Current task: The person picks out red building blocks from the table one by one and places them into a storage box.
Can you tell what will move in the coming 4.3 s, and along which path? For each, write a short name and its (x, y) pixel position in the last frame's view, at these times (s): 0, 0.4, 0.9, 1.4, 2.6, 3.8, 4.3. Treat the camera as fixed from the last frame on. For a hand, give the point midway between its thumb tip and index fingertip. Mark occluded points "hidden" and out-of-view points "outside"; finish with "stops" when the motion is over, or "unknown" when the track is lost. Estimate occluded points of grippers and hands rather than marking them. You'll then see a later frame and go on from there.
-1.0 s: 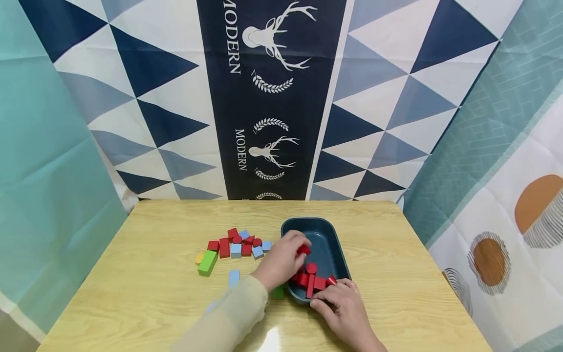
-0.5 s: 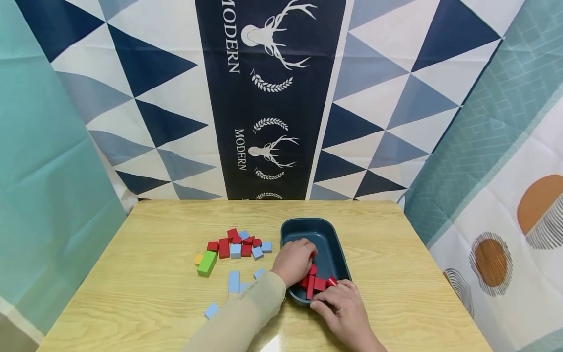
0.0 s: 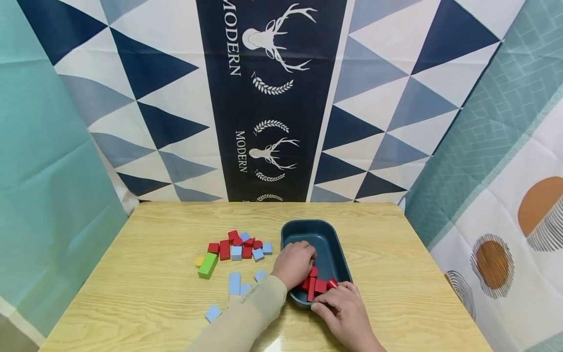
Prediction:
red rectangular block: (224, 250) (224, 250) (224, 250) (226, 249) (320, 262) (326, 264) (326, 264)
red cube: (214, 248) (214, 248) (214, 248) (214, 248) (214, 248) (214, 248) (248, 249)
left hand: (322, 260) (318, 249) (255, 238) (236, 252) (332, 264) (302, 235) (226, 249)

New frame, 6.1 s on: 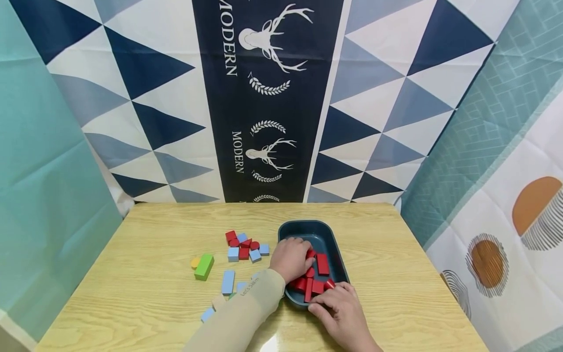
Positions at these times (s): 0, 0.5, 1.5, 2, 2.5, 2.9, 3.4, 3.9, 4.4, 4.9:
red cube: (244, 253) (244, 253) (246, 253) (250, 242) (300, 235) (303, 246) stops
left hand: (321, 254) (319, 247) (256, 257) (262, 247) (307, 241) (308, 245) (309, 246) (296, 228) (263, 244) (283, 226)

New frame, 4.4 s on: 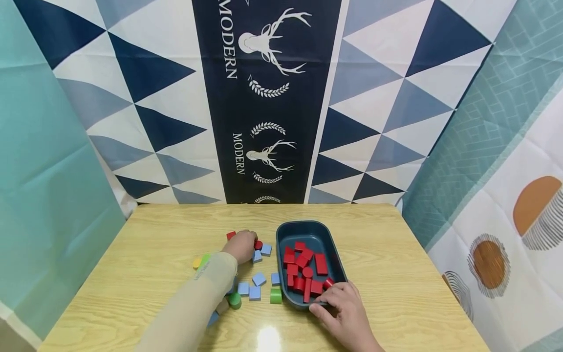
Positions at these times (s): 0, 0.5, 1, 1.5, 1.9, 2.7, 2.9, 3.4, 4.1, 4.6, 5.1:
red cylinder: (259, 245) (259, 245) (259, 245) (259, 245) (259, 245) (259, 245) (259, 245) hidden hidden (278, 224) (297, 245)
left hand: (263, 245) (283, 226) (303, 239) (302, 241) (301, 241) (304, 242) (302, 236) (275, 238) (273, 245) (290, 227) (308, 251)

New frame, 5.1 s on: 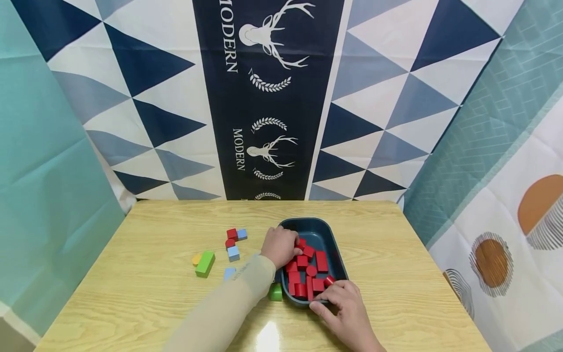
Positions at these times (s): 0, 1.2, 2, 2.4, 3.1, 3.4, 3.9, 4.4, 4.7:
red cube: (232, 234) (232, 234) (235, 233) (234, 233) (281, 222) (290, 230) (293, 237) hidden hidden
left hand: (309, 249) (282, 221) (242, 236) (242, 237) (291, 224) (300, 232) (301, 239) stops

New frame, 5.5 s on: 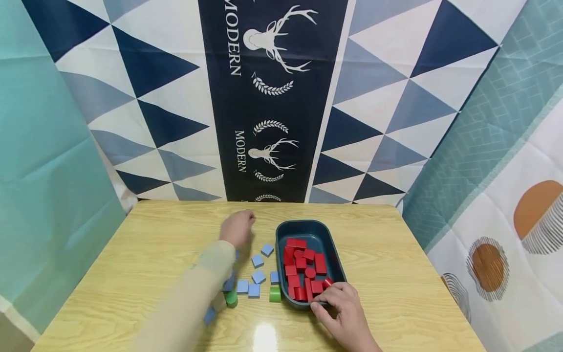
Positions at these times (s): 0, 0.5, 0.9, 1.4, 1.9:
left hand: (265, 222) (242, 242) unknown

